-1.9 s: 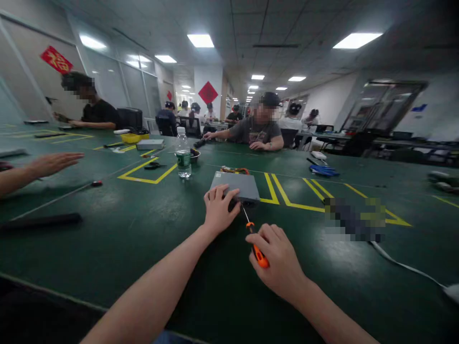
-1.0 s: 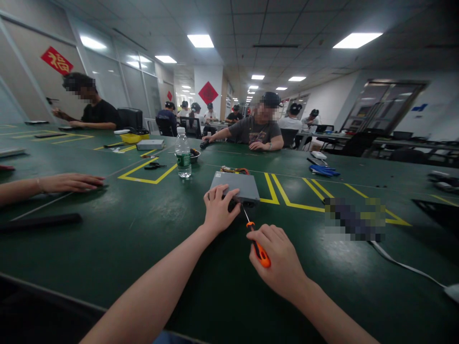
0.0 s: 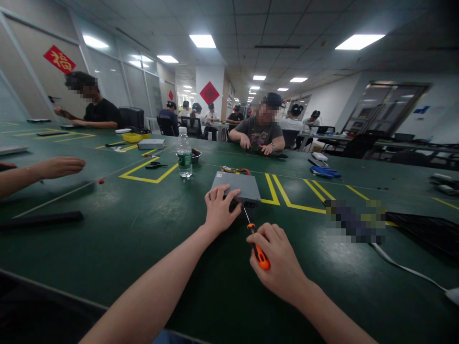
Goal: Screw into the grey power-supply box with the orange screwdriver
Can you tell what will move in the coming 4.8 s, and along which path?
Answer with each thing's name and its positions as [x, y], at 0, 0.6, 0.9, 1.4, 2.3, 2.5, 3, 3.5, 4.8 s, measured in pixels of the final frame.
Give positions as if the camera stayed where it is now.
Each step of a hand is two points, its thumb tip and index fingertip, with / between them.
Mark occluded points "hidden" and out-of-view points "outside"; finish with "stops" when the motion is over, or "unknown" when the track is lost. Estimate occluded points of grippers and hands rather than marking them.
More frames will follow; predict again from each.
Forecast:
orange and black screwdriver: [255, 237] [253, 237] [273, 238] [271, 235] [271, 236] [270, 235] [271, 236] [269, 236] [273, 233]
right hand: [254, 251]/[249, 243] [254, 250]/[246, 241] [270, 244]/[266, 242] [269, 242]/[265, 240] [269, 244]/[267, 242] [264, 245]/[264, 243] [266, 243]/[267, 244] [266, 245]/[265, 243] [270, 239]/[269, 232]

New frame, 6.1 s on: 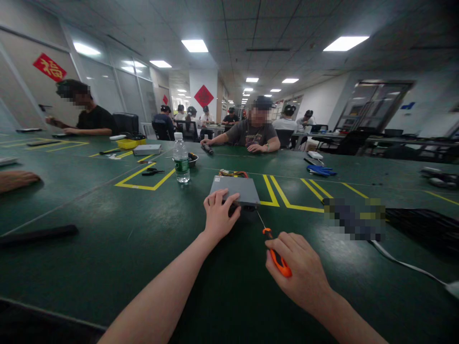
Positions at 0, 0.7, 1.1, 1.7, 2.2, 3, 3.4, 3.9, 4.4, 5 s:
right hand: [271, 252]/[267, 249] [271, 255]/[268, 245] [275, 249]/[277, 239] [268, 252]/[274, 239] [267, 256]/[266, 239] [272, 256]/[266, 245] [270, 253]/[271, 242] [269, 252]/[271, 240] [269, 252]/[271, 239] [269, 252]/[272, 245]

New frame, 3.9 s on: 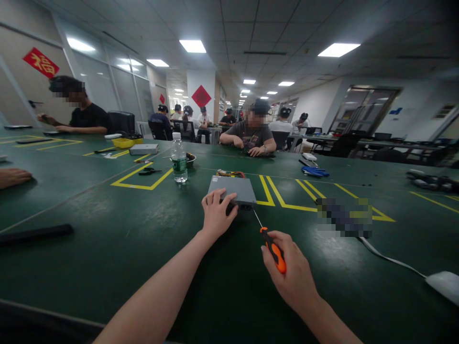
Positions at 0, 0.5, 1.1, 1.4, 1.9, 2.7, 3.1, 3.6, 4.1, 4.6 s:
right hand: [265, 249]/[267, 237] [265, 249]/[267, 236] [265, 249]/[268, 242] [263, 251]/[263, 244] [264, 250]/[262, 244] [265, 252]/[261, 246] [266, 249]/[266, 242] [266, 248]/[265, 241] [266, 249]/[264, 242] [265, 250]/[262, 244]

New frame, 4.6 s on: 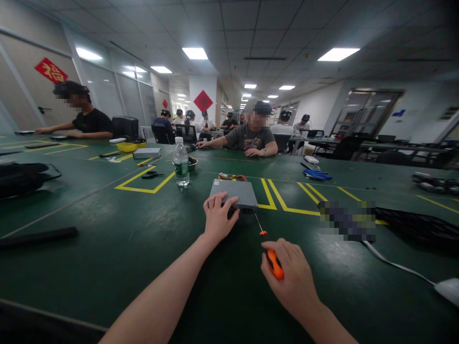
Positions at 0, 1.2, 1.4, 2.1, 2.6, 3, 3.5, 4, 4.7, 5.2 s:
orange and black screwdriver: [267, 244] [255, 244] [255, 243] [252, 242] [252, 239] [252, 238] [250, 240] [249, 244] [254, 240] [253, 240]
left hand: [236, 211]/[237, 199] [236, 211]/[237, 199] [236, 211]/[237, 198] [236, 211]/[237, 199] [234, 210]/[232, 198] [235, 211]/[227, 195] stops
right hand: [267, 254]/[263, 248] [256, 255]/[253, 247] [256, 254]/[252, 246] [244, 255]/[246, 247] [253, 251]/[248, 247] [252, 252]/[249, 244] [250, 252]/[247, 249] [248, 254]/[244, 249] [245, 249]/[250, 238] [247, 250]/[249, 240]

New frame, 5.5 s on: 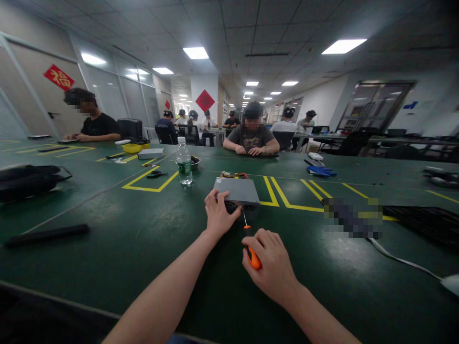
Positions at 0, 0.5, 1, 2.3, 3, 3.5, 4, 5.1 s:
orange and black screwdriver: [250, 239] [250, 239] [250, 238] [254, 236] [252, 237] [253, 238] [253, 238] [273, 235]
right hand: [248, 250]/[244, 245] [248, 251]/[244, 244] [250, 251]/[245, 245] [248, 245]/[249, 236] [251, 248]/[248, 240] [253, 249]/[247, 240] [254, 250]/[248, 244] [271, 240]/[268, 235]

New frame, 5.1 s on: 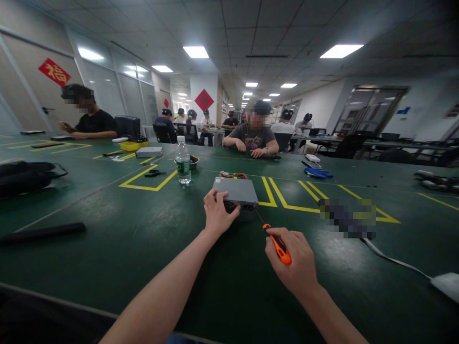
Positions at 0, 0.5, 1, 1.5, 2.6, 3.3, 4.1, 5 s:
right hand: [269, 240]/[267, 235] [267, 241]/[270, 238] [266, 240]/[269, 239] [266, 242]/[264, 239] [262, 247]/[261, 245] [265, 241]/[267, 238] [263, 241]/[266, 234] [261, 243]/[263, 237]

